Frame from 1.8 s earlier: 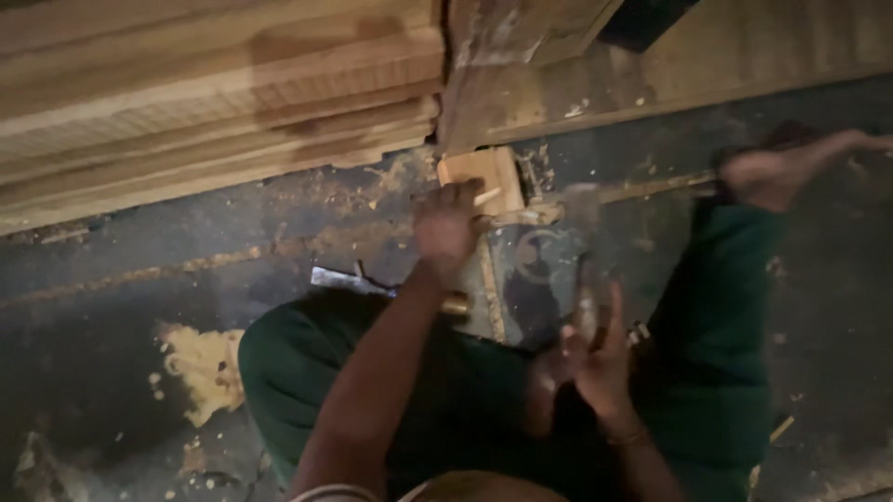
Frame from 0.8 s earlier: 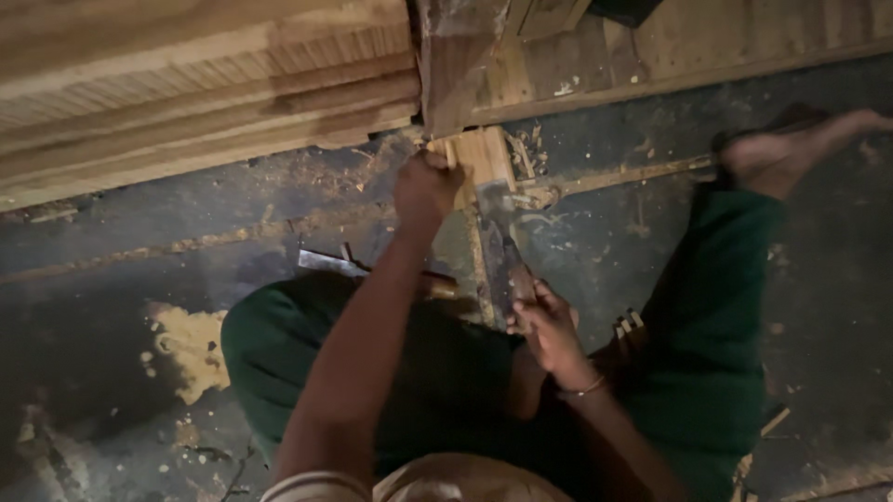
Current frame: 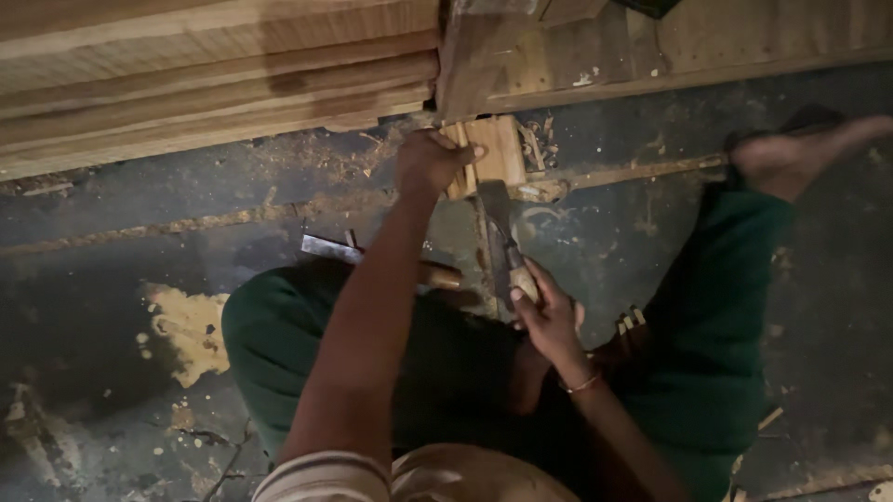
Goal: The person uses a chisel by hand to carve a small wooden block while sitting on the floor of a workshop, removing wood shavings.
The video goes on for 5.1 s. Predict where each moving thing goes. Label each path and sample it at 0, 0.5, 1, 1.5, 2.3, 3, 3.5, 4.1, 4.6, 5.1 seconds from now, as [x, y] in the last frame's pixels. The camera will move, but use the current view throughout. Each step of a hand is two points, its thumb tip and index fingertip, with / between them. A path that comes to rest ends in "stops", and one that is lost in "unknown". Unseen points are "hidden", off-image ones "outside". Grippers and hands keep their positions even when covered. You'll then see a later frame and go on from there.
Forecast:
wide chisel with plain wooden handle: [512, 251] [491, 258] [487, 259] [484, 250] [571, 175] [566, 182] stops
chisel with blue collar: [363, 258] [363, 258] [363, 258] [363, 258] [383, 251] [494, 270] [501, 264] [492, 253] [485, 218] [498, 262]
left hand: [480, 156]/[450, 162] [483, 161]/[463, 156] [501, 263]/[490, 232] [491, 243]/[486, 213] [412, 252]/[410, 240] [506, 320]/[521, 310] [491, 278]/[501, 241] [487, 268]/[492, 226] [479, 223]/[487, 180] [487, 269]/[499, 225]
right hand: [512, 294]/[523, 259] [495, 301]/[506, 267] [493, 297]/[502, 258] [483, 278]/[492, 240] [561, 210]/[576, 197] [509, 329]/[518, 285] [506, 321]/[518, 284] [498, 304]/[504, 275] [494, 254]/[502, 228] [510, 305]/[517, 273]

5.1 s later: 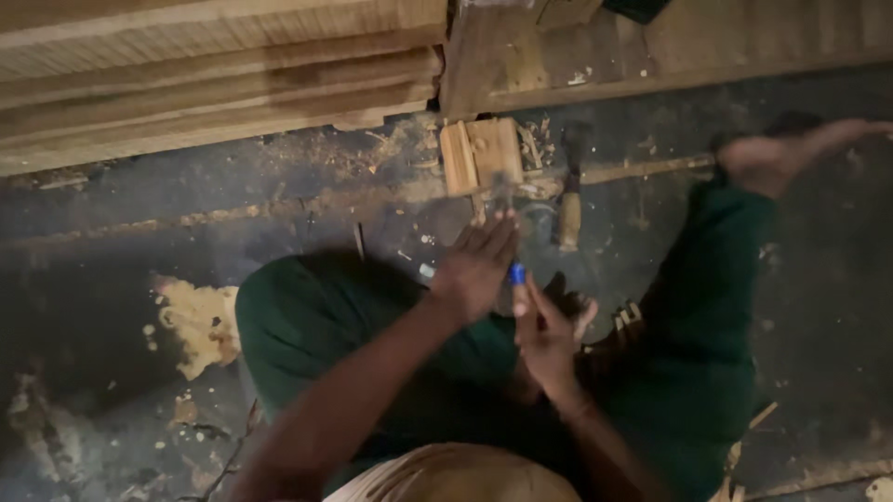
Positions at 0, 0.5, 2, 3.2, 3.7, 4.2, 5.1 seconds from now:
chisel with blue collar: [513, 258] [505, 257] [584, 246] [594, 277] [556, 178] [452, 238] [431, 254]
small flat wooden block: [481, 156] [481, 156] [509, 159] [364, 134] [394, 124] stops
thin wooden peg: [467, 153] [467, 153] [484, 156] [346, 146] [383, 105] [395, 139] [411, 134]
left hand: [498, 264]/[512, 219] [494, 270]/[503, 229] [488, 202]/[463, 120] [360, 202]/[331, 134] [361, 127]/[339, 118] [405, 146]/[385, 144] [414, 142]/[389, 138]
right hand: [521, 301]/[529, 269] [511, 311]/[518, 279] [564, 300]/[587, 269] [589, 344]/[609, 312] [537, 248]/[566, 211] [462, 283]/[474, 250] [439, 307]/[449, 271]

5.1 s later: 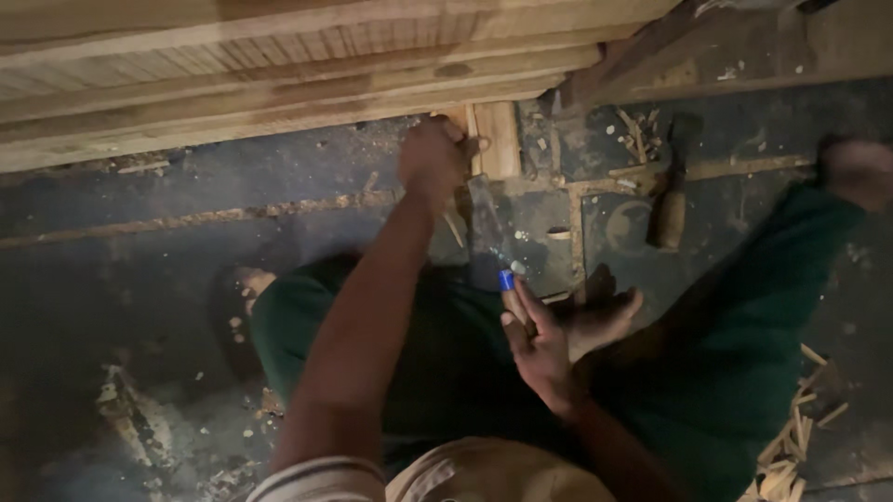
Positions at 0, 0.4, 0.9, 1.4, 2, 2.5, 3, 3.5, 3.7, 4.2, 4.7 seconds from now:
chisel with blue collar: [501, 264] [494, 243] [491, 182] [532, 214] [522, 239] [519, 262] [515, 259] [503, 236] [520, 263] [516, 253] [514, 211]
left hand: [481, 148]/[453, 143] [502, 249]/[491, 211] [484, 183]/[488, 146] [504, 188]/[493, 173] [473, 144]/[466, 142] [473, 145]/[464, 142] [521, 262]/[506, 223] [512, 226]/[502, 186] [525, 261]/[510, 212] [520, 261]/[505, 214] [512, 212]/[506, 165]
right hand: [505, 316]/[514, 279] [497, 295]/[508, 255] [490, 231]/[498, 195] [529, 272]/[543, 236] [525, 293]/[537, 257] [526, 316]/[531, 279] [518, 317]/[524, 281] [512, 274]/[521, 240] [526, 302]/[534, 265] [519, 304]/[528, 267] [514, 254]/[522, 219]

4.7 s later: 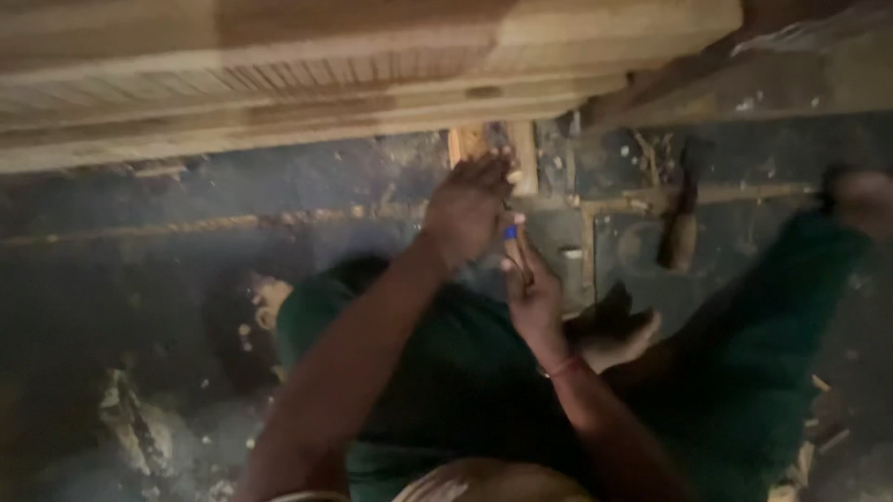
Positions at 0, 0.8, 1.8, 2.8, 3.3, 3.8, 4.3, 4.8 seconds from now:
chisel with blue collar: [507, 215] [498, 260] [507, 268] [521, 208] [523, 255] [509, 270] [495, 237] [495, 198]
thin wooden peg: [476, 136] [476, 136] [476, 136] [476, 136] [487, 151] [483, 149] [472, 129] [472, 129]
left hand: [504, 215]/[500, 167] [506, 258]/[497, 206] [515, 272]/[505, 218] [491, 196]/[484, 156] [483, 158]/[473, 158] [485, 157]/[463, 151] [501, 237]/[495, 196] [503, 198]/[503, 159]
right hand: [505, 258]/[515, 224] [496, 306]/[508, 267] [505, 317]/[515, 280] [515, 269]/[529, 236] [525, 306]/[536, 274] [513, 325]/[521, 289] [496, 290]/[508, 255] [497, 252]/[506, 217]

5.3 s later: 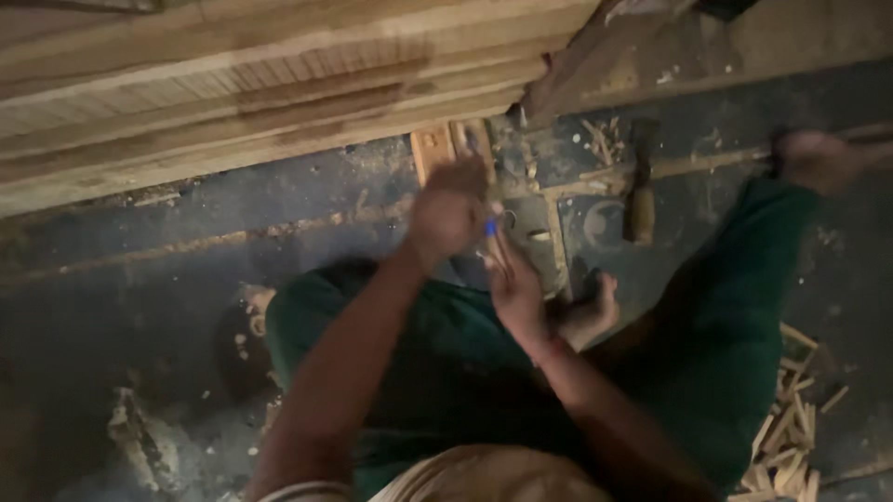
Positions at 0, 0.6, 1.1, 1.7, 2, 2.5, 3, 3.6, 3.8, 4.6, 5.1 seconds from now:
chisel with blue collar: [486, 212] [475, 211] [519, 212] [527, 241] [514, 250] [514, 247] [503, 260] [488, 248] [481, 223] [569, 262] [516, 247]
thin wooden peg: [455, 145] [460, 148] [464, 151] [434, 173] [437, 180] [466, 163] [468, 154] [461, 148] [461, 148] [498, 156] [468, 162]
left hand: [496, 210]/[489, 170] [487, 212]/[481, 165] [477, 183]/[464, 156] [433, 188]/[423, 177] [439, 190]/[429, 179] [474, 177]/[460, 178] [468, 167]/[456, 167] [498, 240]/[486, 203] [492, 218]/[482, 181] [474, 191]/[491, 167] [470, 164]/[446, 156]
right hand: [492, 258]/[500, 224] [482, 257]/[491, 223] [523, 262]/[532, 230] [531, 296]/[541, 264] [522, 299]/[530, 268] [522, 293]/[533, 261] [511, 310]/[518, 275] [490, 292]/[498, 258] [484, 269]/[492, 235] [565, 311]/[577, 280] [524, 299]/[531, 266]

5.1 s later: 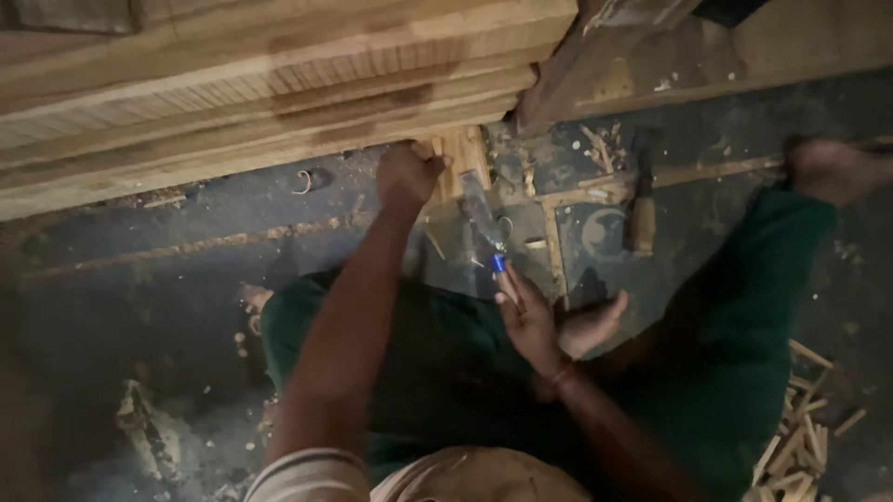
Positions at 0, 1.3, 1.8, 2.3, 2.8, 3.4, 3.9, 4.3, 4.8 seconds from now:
chisel with blue collar: [494, 248] [463, 253] [462, 220] [481, 268] [469, 201] [492, 261] [485, 256] [463, 197] [500, 227]
left hand: [447, 165]/[424, 158] [468, 251]/[459, 213] [464, 220]/[460, 184] [487, 267]/[475, 225] [478, 211]/[470, 167] [500, 266]/[489, 219] [489, 259]/[478, 213] [468, 207]/[467, 161] [451, 185]/[443, 165]
right hand: [502, 301]/[510, 267] [466, 295]/[471, 263] [473, 271]/[475, 238] [488, 308]/[493, 278] [479, 253]/[480, 218] [499, 305]/[506, 276] [488, 301]/[494, 267] [463, 248]/[469, 215] [494, 275]/[510, 243]

